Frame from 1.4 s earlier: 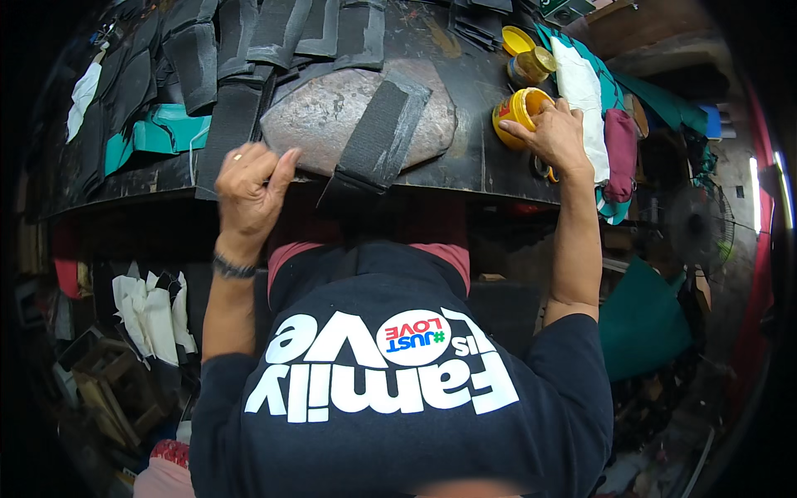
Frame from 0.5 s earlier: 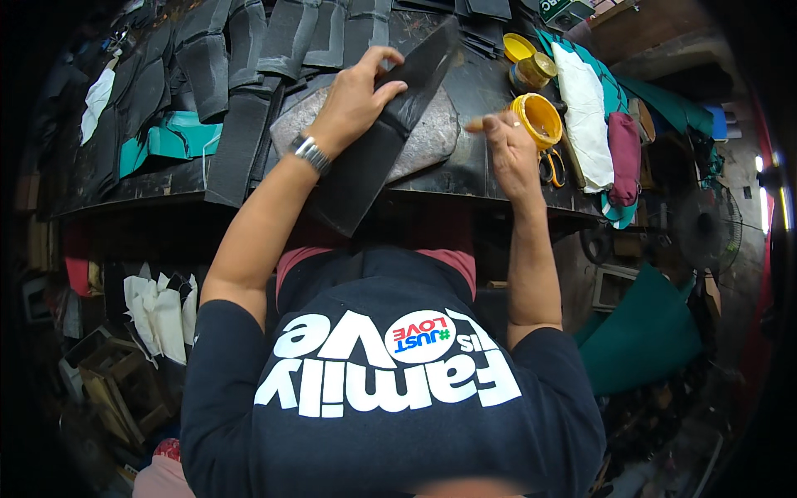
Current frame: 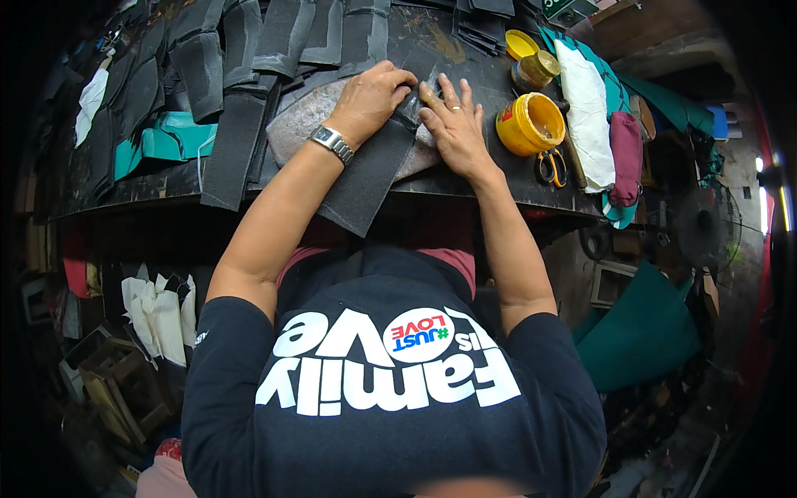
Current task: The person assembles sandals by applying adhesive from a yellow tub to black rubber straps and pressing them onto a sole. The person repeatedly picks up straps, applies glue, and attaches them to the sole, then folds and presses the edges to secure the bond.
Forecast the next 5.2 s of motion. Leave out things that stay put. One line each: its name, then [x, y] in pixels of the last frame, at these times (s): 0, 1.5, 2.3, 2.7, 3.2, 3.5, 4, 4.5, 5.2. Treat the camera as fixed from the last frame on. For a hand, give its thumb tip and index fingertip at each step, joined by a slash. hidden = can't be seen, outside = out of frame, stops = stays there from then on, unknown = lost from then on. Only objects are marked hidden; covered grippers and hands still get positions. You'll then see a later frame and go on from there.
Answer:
black rubber strap: [386, 143] [398, 127] [400, 128] [398, 124] [409, 106] [411, 101] [413, 100] [414, 97] [410, 92]
left hand: [407, 89]/[411, 80] [397, 94]/[406, 77] [397, 106]/[403, 75] [391, 126]/[412, 96] [411, 106]/[419, 75] [417, 102]/[427, 65] [416, 102]/[424, 65] [410, 104]/[420, 65] [409, 103]/[417, 65]
right hand: [418, 113]/[417, 89] [379, 237]/[374, 197] [387, 226]/[384, 176] [525, 123]/[538, 110] [532, 137]/[550, 170] [432, 182]/[424, 148] [403, 209]/[412, 156] [377, 194]/[391, 136] [402, 181]/[393, 143]

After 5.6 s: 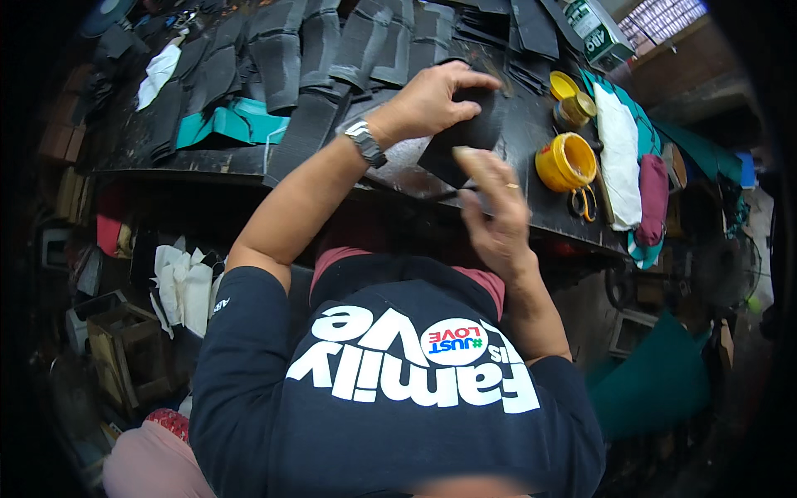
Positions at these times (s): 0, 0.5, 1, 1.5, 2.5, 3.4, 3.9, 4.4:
black rubber strap: [463, 124] [280, 34] [276, 64] [229, 19] [238, 66] stops
black rubber strap: [303, 131] [303, 131] [303, 131] [303, 131] [310, 126] [443, 125] [445, 160] [428, 170]
left hand: [477, 107]/[498, 84] outside [265, 70]/[271, 25] outside [313, 138]/[293, 108] [433, 135]/[434, 104] [441, 155]/[436, 105] [417, 164]/[433, 143]
right hand: [467, 198]/[462, 155] [465, 147]/[490, 110] [462, 152]/[486, 112] [462, 156]/[489, 113] [519, 156]/[535, 127] [576, 147]/[594, 158] [514, 162]/[503, 161] [479, 144]/[485, 127]

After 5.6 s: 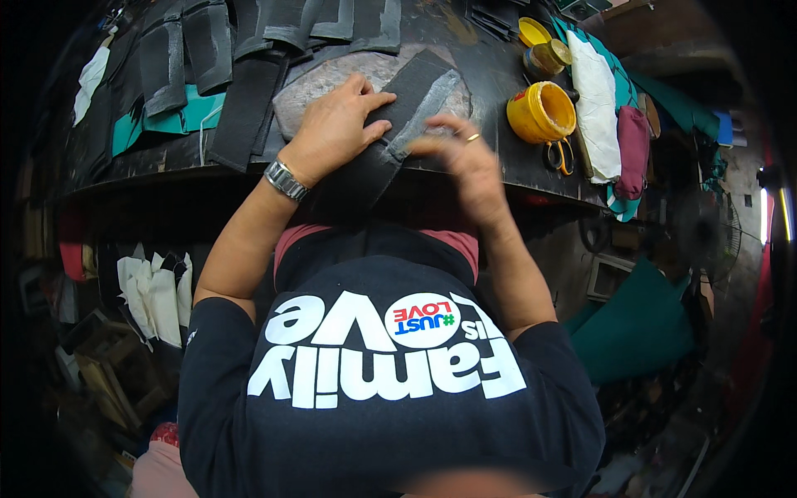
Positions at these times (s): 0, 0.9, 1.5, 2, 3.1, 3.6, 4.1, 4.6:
black rubber strap: [389, 139] [391, 139] [393, 137] [431, 82] [412, 96] [419, 92] [420, 92] [426, 78]
left hand: [385, 124]/[392, 95] [385, 127]/[391, 100] [383, 124]/[391, 92] [422, 53]/[431, 34] [399, 93]/[415, 73] [399, 93]/[414, 71] [392, 114]/[406, 87] [405, 93]/[416, 67]
right hand: [436, 156]/[418, 145] [438, 88]/[426, 56] [534, 97]/[550, 93] [545, 89]/[564, 103] [428, 114]/[438, 78] [385, 205]/[381, 160] [518, 113]/[542, 112] [505, 142]/[509, 160]

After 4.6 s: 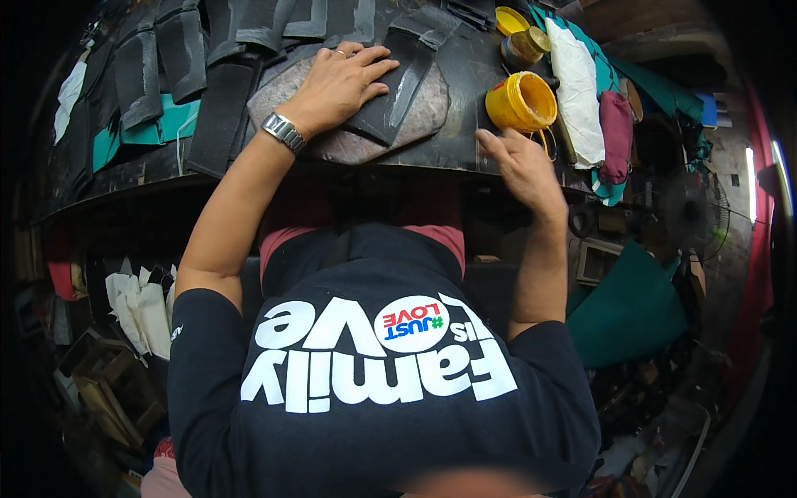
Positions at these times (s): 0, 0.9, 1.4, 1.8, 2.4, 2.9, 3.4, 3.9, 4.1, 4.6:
black rubber strap: [402, 72] [404, 75] [401, 73] [404, 75] [405, 75] [404, 69] [406, 70] [406, 74] [404, 72] [415, 87]
left hand: [382, 88]/[392, 62] [382, 91]/[392, 62] [381, 93]/[391, 62] [377, 94]/[391, 64] [386, 95]/[394, 63] [386, 96]/[390, 62] [387, 85]/[389, 60] [388, 83]/[388, 59] [387, 83]/[378, 51] [408, 82]/[397, 65]
right hand: [485, 132]/[490, 151] [393, 171]/[389, 144] [412, 116]/[415, 84] [510, 99]/[527, 92] [475, 138]/[480, 150] [352, 176]/[394, 116] [363, 160]/[375, 111] [392, 161]/[403, 107] [386, 192]/[389, 148] [477, 123]/[494, 83]

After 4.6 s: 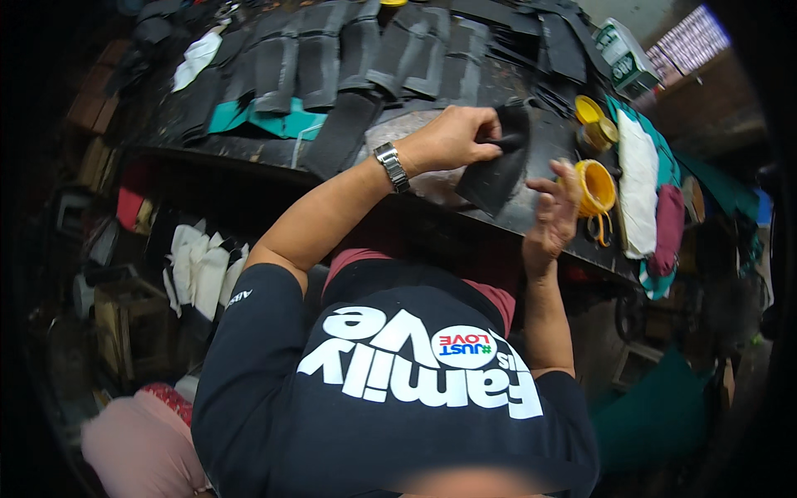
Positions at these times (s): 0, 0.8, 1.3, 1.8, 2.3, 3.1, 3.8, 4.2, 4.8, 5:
black rubber strap: [501, 156] [212, 27] hidden hidden hidden hidden hidden hidden hidden hidden
black rubber strap: [339, 134] [339, 134] [339, 134] [350, 126] [350, 126] [352, 158] [522, 67] [510, 104] [458, 143] [451, 172]
black rubber strap: hidden hidden hidden hidden hidden [389, 116] [545, 76] [531, 83] [512, 92] [512, 92]
left hand: [496, 150]/[489, 135] [210, 3]/outside [230, 85]/[224, 75] [351, 140]/[328, 118] [348, 135]/[325, 111] [331, 188]/[325, 153] [526, 34]/[524, 17] [506, 90]/[486, 84] [465, 113]/[483, 85] [438, 159]/[446, 149]
right hand: [543, 193]/[561, 162] [500, 175]/[532, 147] [492, 180]/[522, 148] [488, 183]/[517, 149] [486, 182]/[516, 149] [486, 184]/[517, 151] [543, 196]/[572, 165] [569, 205]/[586, 193] [575, 217]/[596, 237] [519, 246]/[533, 254]

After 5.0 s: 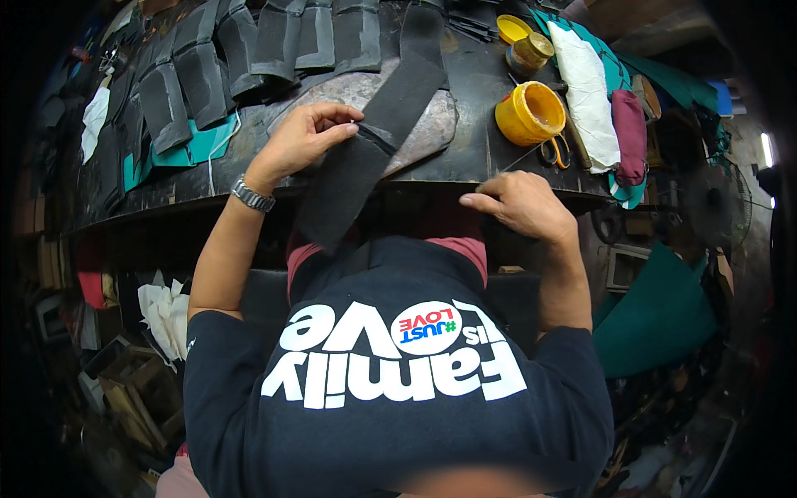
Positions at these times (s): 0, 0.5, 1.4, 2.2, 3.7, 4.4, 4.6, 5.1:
black rubber strap: [367, 143] [381, 153] [364, 143] [360, 146] [354, 159] stops
left hand: [354, 130]/[360, 115] [372, 142]/[378, 113] [354, 127]/[389, 111] [350, 123]/[377, 103] [336, 146]/[379, 118] [336, 149]/[376, 118] stops
right hand: [469, 195]/[488, 197] [451, 97]/[471, 69] [469, 66]/[455, 57] [413, 122]/[407, 102] [441, 134]/[424, 119] [441, 103]/[445, 78] [426, 121]/[426, 93] [406, 146]/[397, 126]

